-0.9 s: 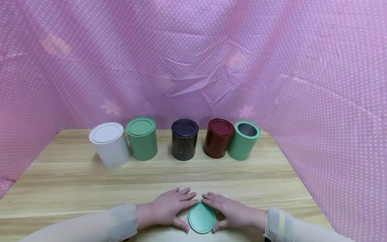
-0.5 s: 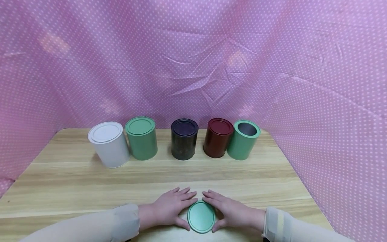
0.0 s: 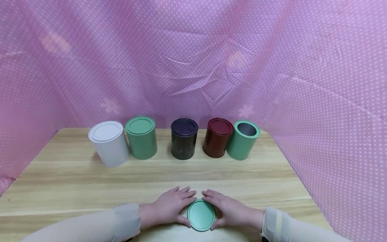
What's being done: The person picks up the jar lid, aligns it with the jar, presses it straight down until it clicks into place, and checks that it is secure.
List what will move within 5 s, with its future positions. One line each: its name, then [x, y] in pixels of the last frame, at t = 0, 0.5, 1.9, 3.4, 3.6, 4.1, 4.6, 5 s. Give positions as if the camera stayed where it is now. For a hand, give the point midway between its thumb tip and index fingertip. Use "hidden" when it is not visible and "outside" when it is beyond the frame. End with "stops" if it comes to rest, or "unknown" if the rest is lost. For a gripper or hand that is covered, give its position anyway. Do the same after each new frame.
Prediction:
round green jar lid: [201, 215] [200, 213] [209, 171] [239, 133] [243, 129] [249, 122] [247, 126] [247, 127]
left hand: [192, 211] [191, 209] [199, 169] [228, 131] [232, 128] [239, 122] [237, 126] [238, 126]
right hand: [202, 213] [202, 210] [215, 169] [242, 135] [245, 131] [251, 124] [250, 127] [250, 127]

